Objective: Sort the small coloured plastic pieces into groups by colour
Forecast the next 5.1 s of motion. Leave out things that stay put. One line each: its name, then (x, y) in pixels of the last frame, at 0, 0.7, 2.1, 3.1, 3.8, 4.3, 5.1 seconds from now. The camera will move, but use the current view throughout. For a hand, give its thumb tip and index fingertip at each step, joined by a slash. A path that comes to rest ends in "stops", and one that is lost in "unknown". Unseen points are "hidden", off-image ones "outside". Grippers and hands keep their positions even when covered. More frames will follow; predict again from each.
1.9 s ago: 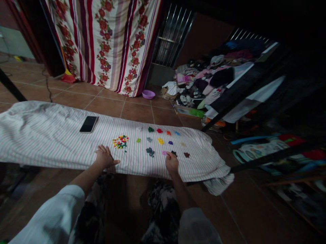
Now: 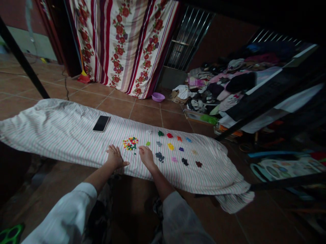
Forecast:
small dark green plastic piece: hidden (137, 148) (163, 139) (162, 135) hidden hidden hidden
small dark green plastic piece: (135, 154) (135, 154) (135, 154) (135, 154) (135, 154) (134, 154) (145, 145)
right hand: (141, 150)/(138, 148) (138, 149)/(137, 148) (165, 141)/(162, 139) (163, 136)/(161, 134) (139, 150)/(137, 149) (135, 156)/(134, 156) (146, 148)/(143, 146)

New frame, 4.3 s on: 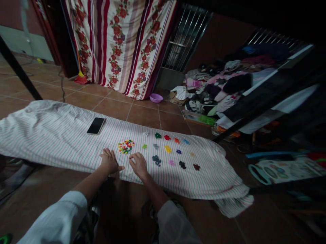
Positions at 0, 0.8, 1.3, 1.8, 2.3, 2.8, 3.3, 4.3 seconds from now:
small dark green plastic piece: (130, 158) (141, 148) (158, 140) (160, 136) (159, 136) hidden hidden hidden
right hand: (131, 159)/(129, 159) (142, 151)/(140, 149) (158, 140)/(158, 137) (160, 137)/(161, 133) (159, 136)/(162, 132) (158, 138)/(158, 137) (138, 142)/(136, 140) (131, 146)/(129, 144)

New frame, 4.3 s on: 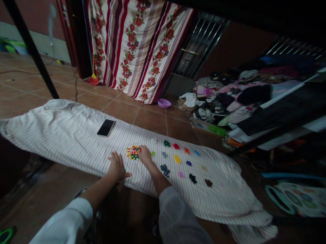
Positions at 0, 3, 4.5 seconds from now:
small dark green plastic piece: (138, 150) (165, 146) hidden
right hand: (139, 152)/(136, 149) (166, 149)/(162, 146) (137, 151)/(134, 151)

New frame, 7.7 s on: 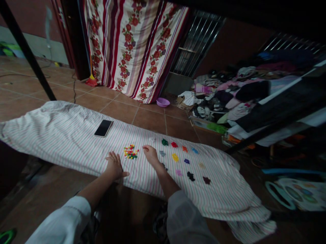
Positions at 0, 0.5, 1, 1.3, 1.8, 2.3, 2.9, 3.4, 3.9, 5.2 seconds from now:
small orange plastic piece: (138, 150) (138, 150) (139, 150) (143, 148) (166, 148) (179, 147) (179, 147) hidden hidden hidden
left hand: (129, 173)/(118, 155) (129, 172)/(118, 155) (129, 172)/(118, 155) (129, 172)/(118, 155) (128, 172)/(118, 155) (128, 172)/(117, 155) (128, 173)/(117, 155) (127, 173)/(117, 156) (124, 171)/(121, 161) (146, 174)/(150, 166)
right hand: (145, 150)/(141, 148) (140, 152)/(137, 150) (140, 152)/(138, 151) (144, 151)/(141, 148) (166, 149)/(163, 147) (177, 149)/(176, 146) (178, 148)/(176, 145) (185, 152)/(183, 149) (199, 166)/(195, 161) (173, 154)/(171, 149)

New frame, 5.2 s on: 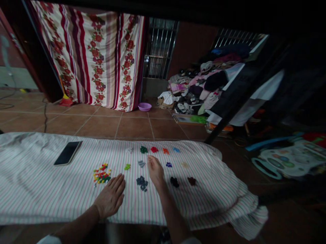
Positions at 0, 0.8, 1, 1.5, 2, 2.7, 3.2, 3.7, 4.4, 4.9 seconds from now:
right hand: (150, 161)/(148, 157) (140, 150)/(139, 148) (139, 150)/(138, 150) (137, 150)/(136, 151) (137, 150)/(136, 151) (139, 146)/(136, 146) (159, 147)/(158, 145) (151, 151)/(153, 147) (151, 150)/(151, 147) (170, 150)/(167, 148)

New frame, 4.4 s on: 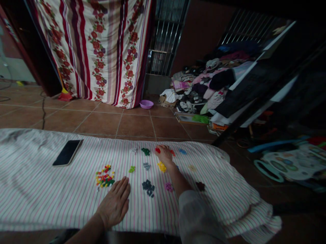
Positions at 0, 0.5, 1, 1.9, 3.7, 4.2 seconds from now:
right hand: (156, 151)/(156, 147) (176, 152)/(173, 150) (169, 154)/(167, 151) (176, 157)/(175, 153) (189, 154)/(185, 149) (195, 156)/(192, 152)

